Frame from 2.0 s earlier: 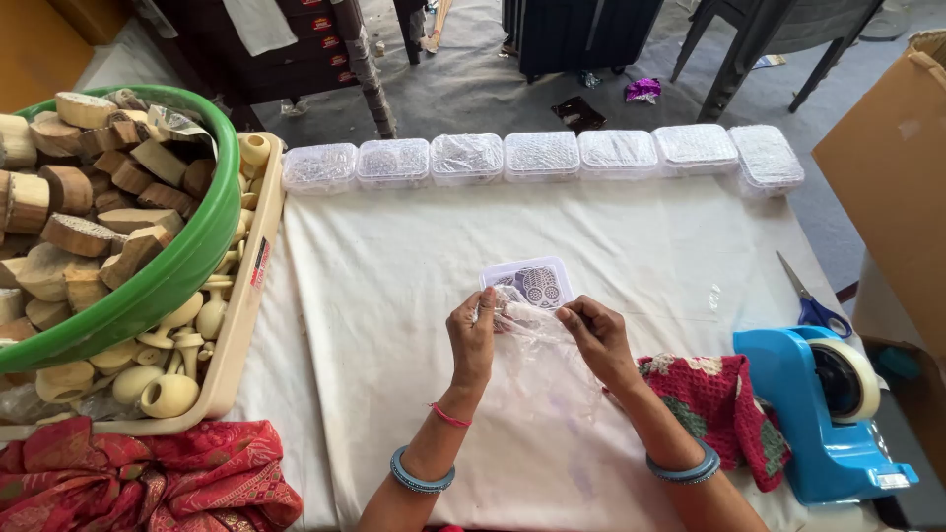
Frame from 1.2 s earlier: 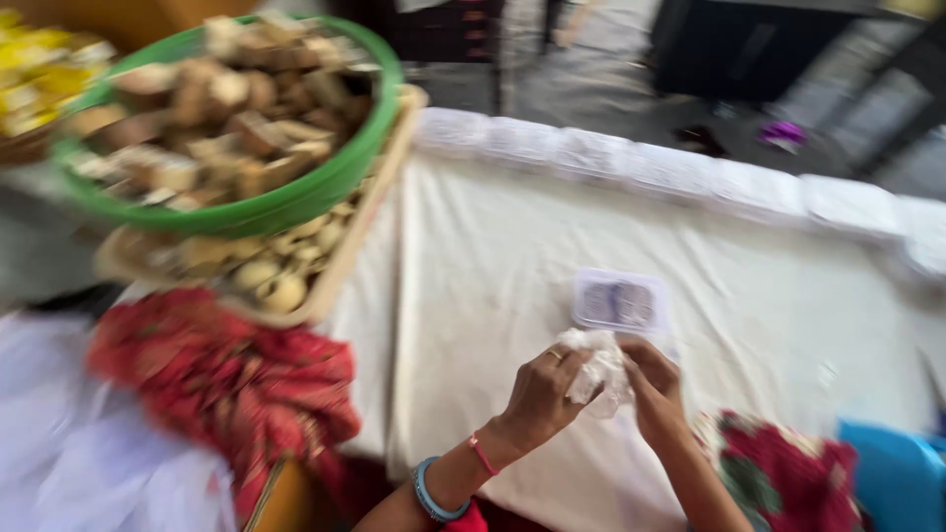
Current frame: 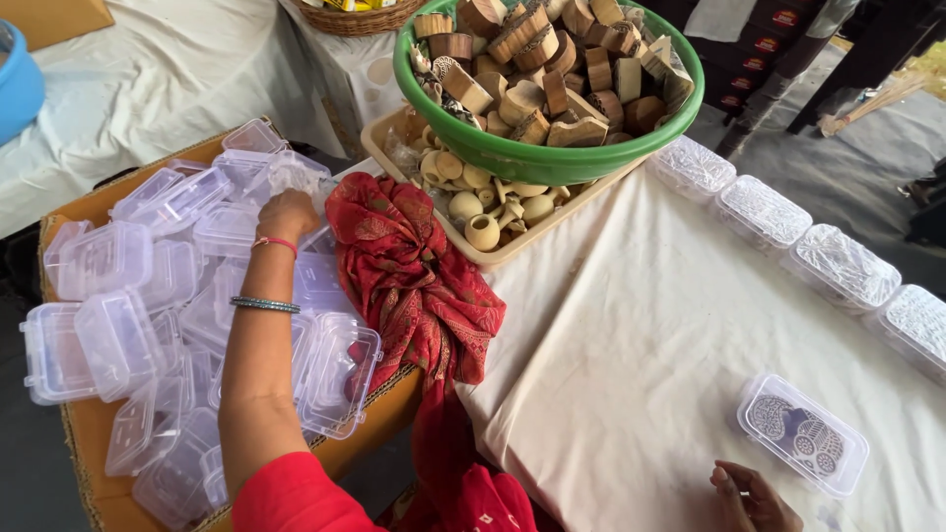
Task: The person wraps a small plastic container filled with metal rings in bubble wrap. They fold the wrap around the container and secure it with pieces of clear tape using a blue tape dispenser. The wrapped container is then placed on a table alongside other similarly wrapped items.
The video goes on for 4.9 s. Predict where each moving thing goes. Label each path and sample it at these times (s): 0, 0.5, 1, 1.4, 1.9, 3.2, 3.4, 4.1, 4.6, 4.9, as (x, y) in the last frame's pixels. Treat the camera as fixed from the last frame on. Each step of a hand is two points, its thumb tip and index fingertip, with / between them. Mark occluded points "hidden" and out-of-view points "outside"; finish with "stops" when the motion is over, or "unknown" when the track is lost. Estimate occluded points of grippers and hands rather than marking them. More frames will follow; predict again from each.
crumpled clear plastic wrap: (293, 177) (302, 196) hidden hidden hidden hidden hidden hidden hidden hidden
clear bubble wrap sheet: hidden hidden hidden hidden hidden outside outside outside outside (861, 525)
left hand: (310, 213)/(302, 203) (297, 196)/(283, 198) (574, 261)/(541, 250) (862, 516)/(868, 510) outside outside outside outside (856, 511)/(880, 507) (840, 478)/(857, 477)
right hand: (721, 472)/(725, 467) (721, 483)/(722, 473) outside outside outside outside outside outside outside outside

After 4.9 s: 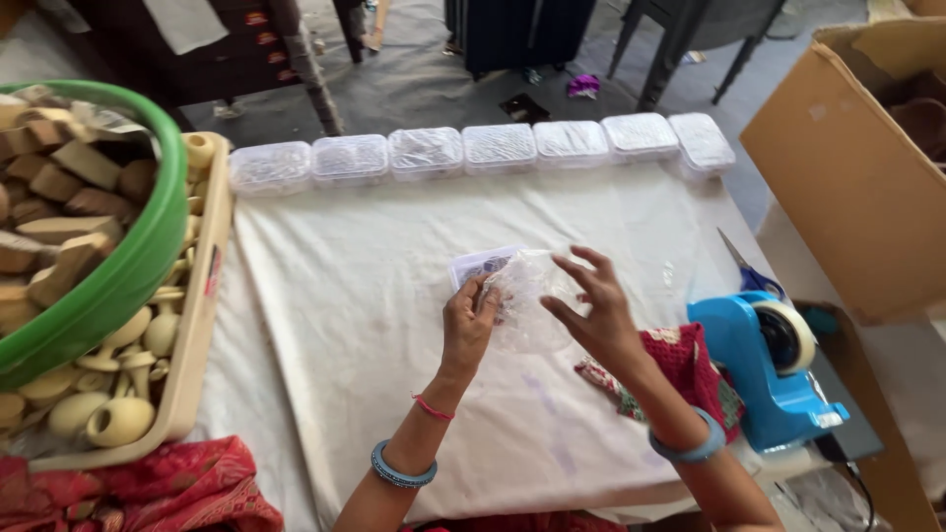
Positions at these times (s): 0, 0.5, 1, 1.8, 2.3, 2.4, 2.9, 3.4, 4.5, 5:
clear bubble wrap sheet: (528, 300) (510, 291) (512, 295) (508, 306) (487, 308) (486, 308) (505, 304) (528, 331) (485, 306) (528, 318)
left hand: (496, 288)/(503, 276) (513, 302)/(496, 275) (465, 278)/(461, 284) (523, 314)/(504, 278) (453, 277)/(462, 288) (457, 278)/(464, 293) (452, 279)/(458, 283) (494, 292)/(466, 261) (468, 294)/(465, 278) (456, 275)/(457, 276)
right hand: (543, 300)/(553, 257) (521, 286)/(522, 265) (552, 274)/(549, 264) (531, 295)/(533, 264) (519, 305)/(522, 277) (517, 308)/(519, 287) (560, 274)/(554, 273) (556, 270)/(555, 275) (520, 312)/(508, 295) (572, 270)/(563, 271)

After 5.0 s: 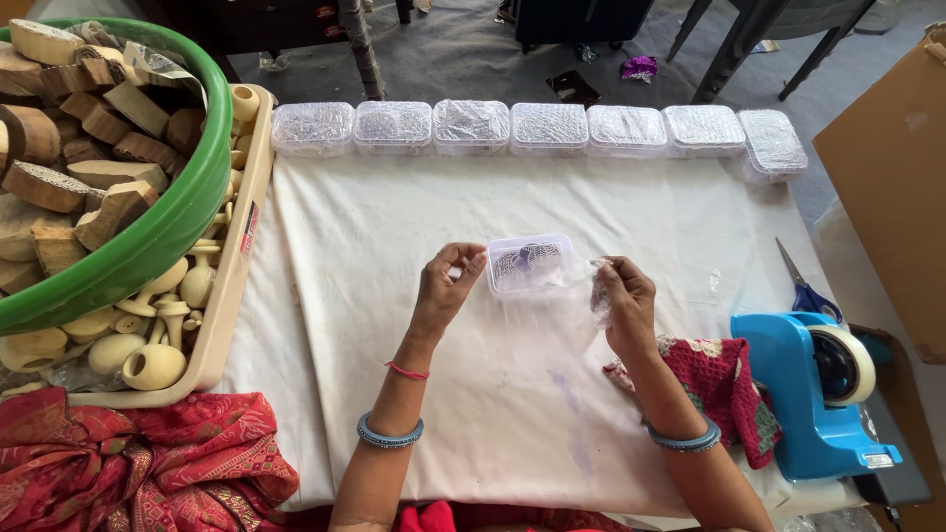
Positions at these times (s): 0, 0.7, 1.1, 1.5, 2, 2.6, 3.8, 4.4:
clear bubble wrap sheet: (554, 310) (545, 344) (529, 314) (513, 307) (529, 297) (526, 269) (529, 264) (535, 264)
left hand: (486, 258)/(487, 260) (523, 289)/(528, 298) (454, 246)/(463, 257) (440, 244)/(450, 251) (520, 345)/(459, 292) (482, 266)/(492, 276) (470, 252)/(465, 266) (449, 245)/(433, 227)
right hand: (607, 266)/(597, 266) (573, 279)/(566, 280) (586, 271)/(586, 263) (575, 286)/(566, 281) (565, 298)/(570, 261) (562, 268)/(569, 229) (588, 284)/(579, 238) (591, 298)/(587, 244)

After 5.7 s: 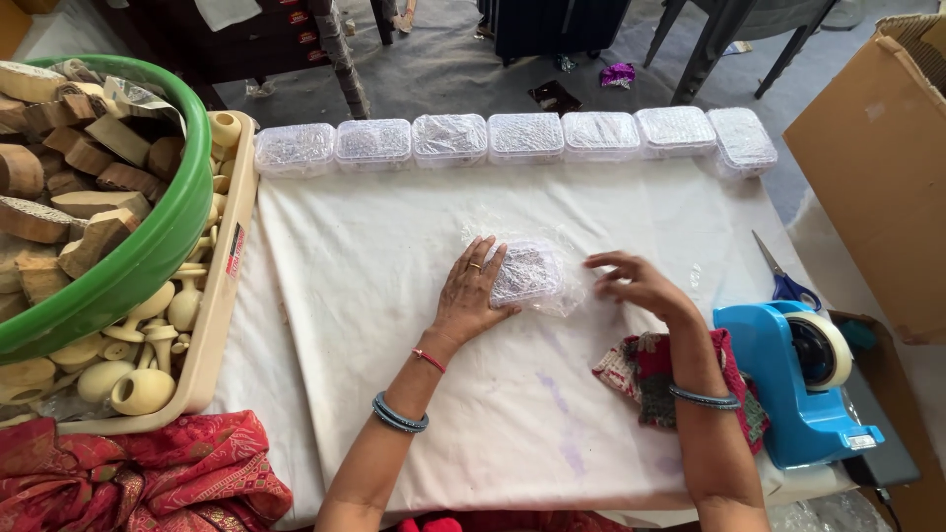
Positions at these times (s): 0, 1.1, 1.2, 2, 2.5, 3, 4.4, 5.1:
clear bubble wrap sheet: (528, 275) (526, 279) (532, 279) (533, 285) (535, 285) (532, 281) (532, 288) (534, 294)
left hand: (523, 314)/(505, 246) (515, 322)/(487, 245) (537, 310)/(516, 244) (538, 292)/(530, 254) (540, 292)/(529, 251) (551, 302)/(528, 247) (510, 304)/(483, 245) (482, 315)/(487, 276)
right hand: (605, 297)/(589, 261) (553, 328)/(568, 249) (552, 327)/(566, 247) (552, 336)/(559, 337) (549, 361)/(550, 346) (539, 330)/(546, 328) (557, 294)/(571, 249) (603, 265)/(605, 249)

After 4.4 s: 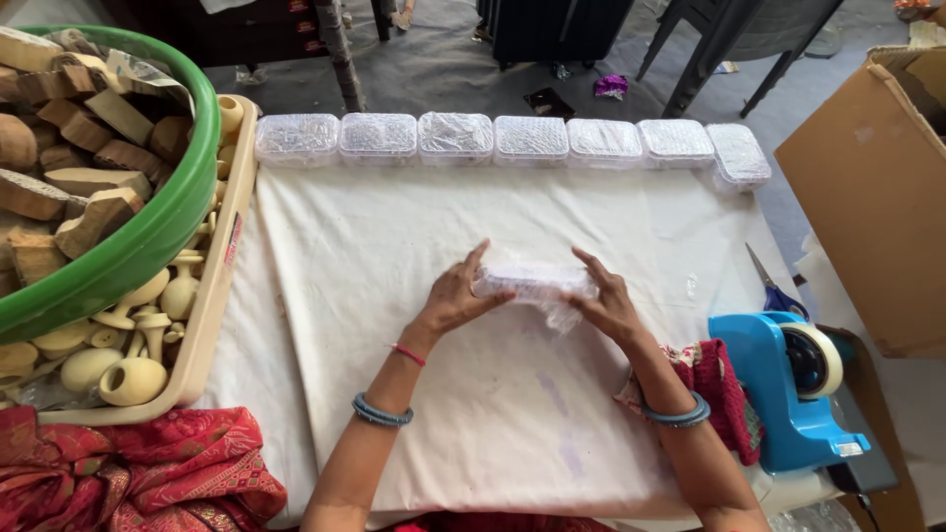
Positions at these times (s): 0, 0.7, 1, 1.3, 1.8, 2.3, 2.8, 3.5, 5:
left hand: (512, 303)/(487, 243) (485, 313)/(491, 273) (504, 334)/(525, 300) (538, 293)/(528, 290) (544, 279)/(533, 240) (527, 283)/(542, 261) (544, 304)/(542, 281) (552, 317)/(542, 288) (551, 315)/(549, 279)
right hand: (560, 295)/(574, 251) (606, 269)/(609, 252) (565, 278)/(572, 250) (563, 269)/(563, 264) (553, 284)/(552, 274) (544, 294)/(541, 281) (593, 300)/(593, 277) (581, 294)/(575, 271) (557, 316)/(554, 279)

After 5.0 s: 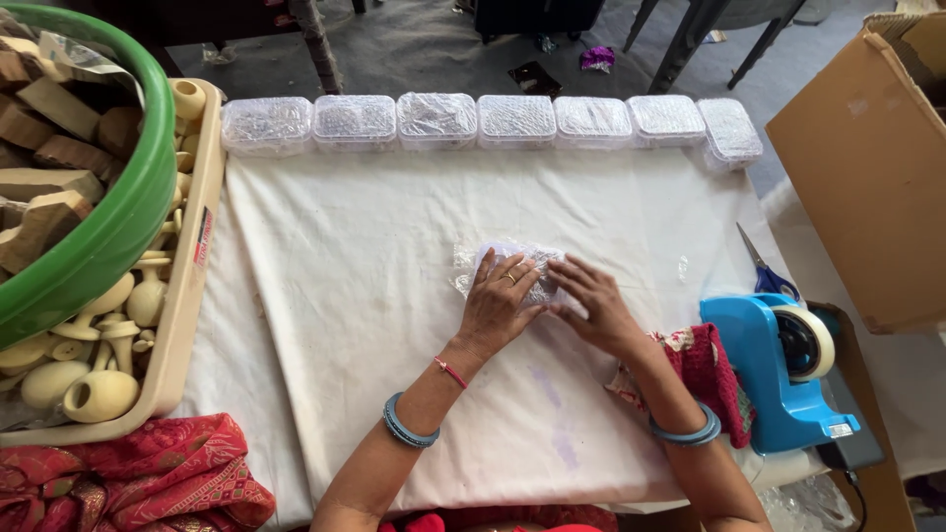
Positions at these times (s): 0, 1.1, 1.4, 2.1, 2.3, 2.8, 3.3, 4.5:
left hand: (544, 308)/(540, 271) (526, 294)/(525, 278) (464, 244)/(457, 220) (439, 259)/(434, 243) (461, 277)/(448, 286) (479, 273)/(477, 273) (525, 314)/(506, 274) (489, 279)/(486, 280)
right hand: (550, 309)/(546, 272) (518, 266)/(511, 246) (512, 277)/(513, 250) stops

